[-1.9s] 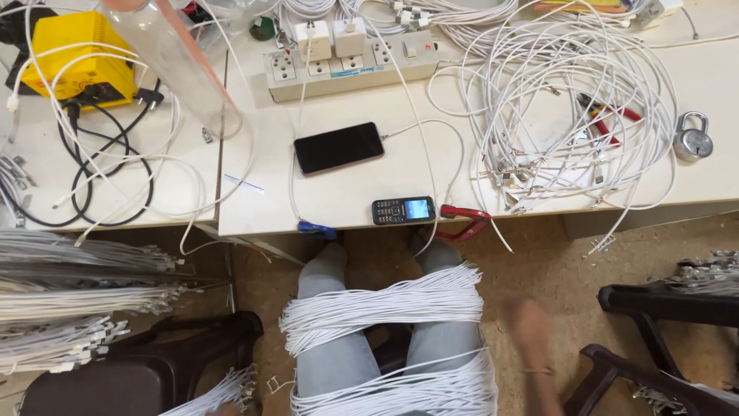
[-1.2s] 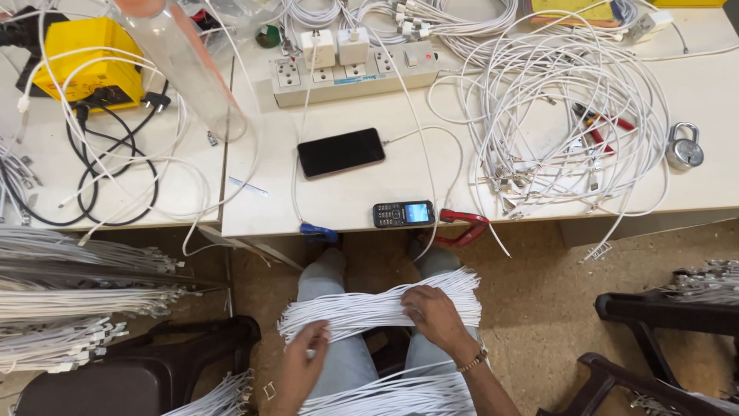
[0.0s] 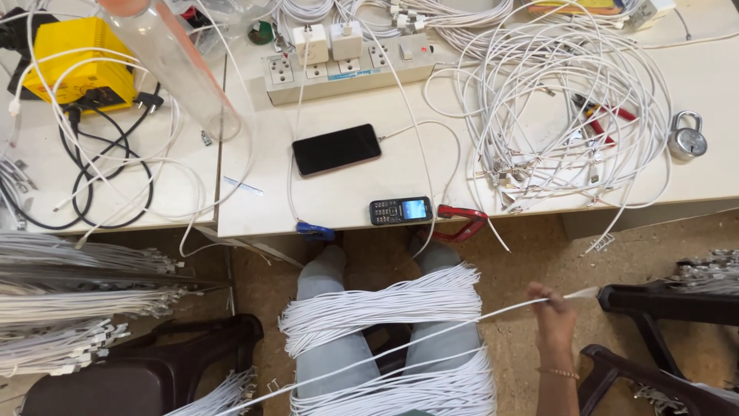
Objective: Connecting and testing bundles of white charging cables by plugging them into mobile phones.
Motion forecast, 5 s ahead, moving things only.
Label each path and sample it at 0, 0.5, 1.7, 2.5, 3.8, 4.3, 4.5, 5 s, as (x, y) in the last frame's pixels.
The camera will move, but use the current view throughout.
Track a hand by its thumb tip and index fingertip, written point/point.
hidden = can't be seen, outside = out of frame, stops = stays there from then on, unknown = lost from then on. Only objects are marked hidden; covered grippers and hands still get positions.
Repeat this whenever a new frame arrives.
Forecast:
white charging cable: (375, 357) (342, 392) (379, 380) (388, 381) stops
right hand: (539, 292)/(536, 286) (519, 265)/(519, 252) (425, 230)/(419, 232) stops

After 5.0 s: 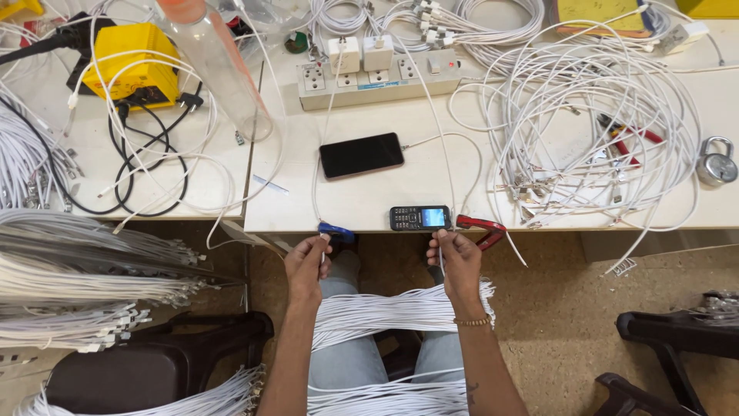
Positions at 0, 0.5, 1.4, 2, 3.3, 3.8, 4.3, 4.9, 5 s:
right hand: (443, 232)/(435, 237) (441, 233)/(436, 240) (441, 232)/(435, 240) (441, 232)/(435, 239) (558, 373)/(563, 378) (409, 334)/(409, 274) (414, 328)/(412, 301) (415, 337)/(414, 308) (415, 334)/(415, 307)

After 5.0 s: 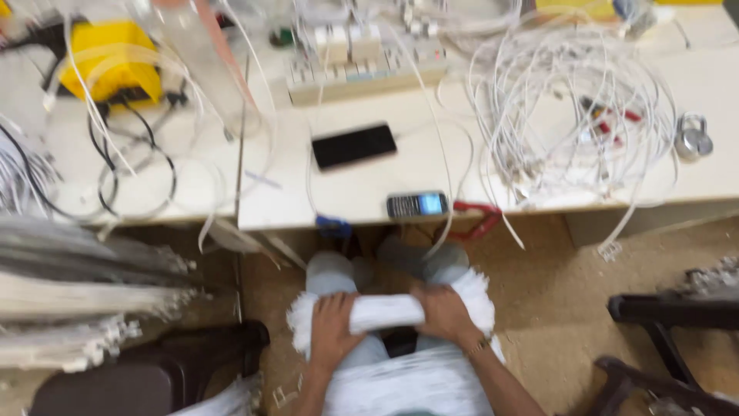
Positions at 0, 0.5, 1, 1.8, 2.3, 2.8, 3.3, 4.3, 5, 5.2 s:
bundle of white cables: (387, 312) (386, 299) (387, 295) (383, 300) stops
white charging cable: hidden hidden hidden (391, 322) (352, 340) (352, 373) (287, 361) hidden hidden hidden
left hand: (364, 335)/(357, 296) (365, 320)/(357, 282) (369, 309)/(362, 286) (361, 353)/(349, 351) (180, 392)/(184, 405) (304, 370)/(306, 359) (394, 308)/(397, 290) (353, 325)/(364, 325) (400, 360)/(395, 363) (390, 348)/(384, 338)
right hand: (419, 327)/(416, 300) (400, 315)/(403, 276) (410, 298)/(399, 311) (410, 312)/(392, 322) (513, 280)/(509, 283) (522, 262)/(517, 255) (411, 270)/(404, 265) (523, 209)/(531, 204) (411, 308)/(401, 315) (411, 306)/(404, 313)

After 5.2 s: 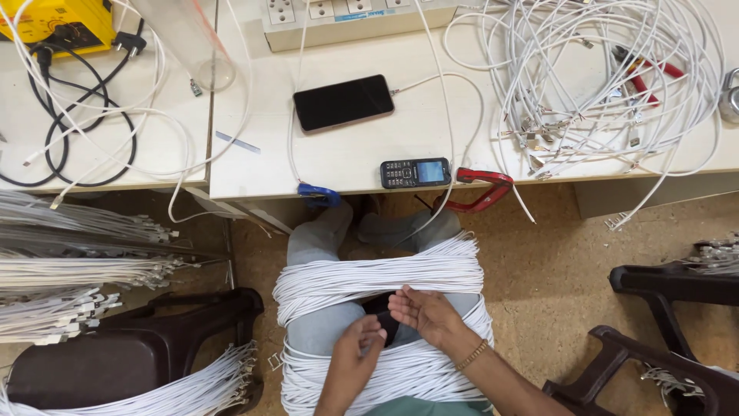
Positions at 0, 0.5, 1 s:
white charging cable: hidden (377, 309) (397, 364)
left hand: (382, 335)/(377, 322) (197, 324)/(201, 343) (210, 381)/(212, 382)
right hand: (407, 287)/(400, 294) (527, 286)/(500, 280) (612, 275)/(616, 263)

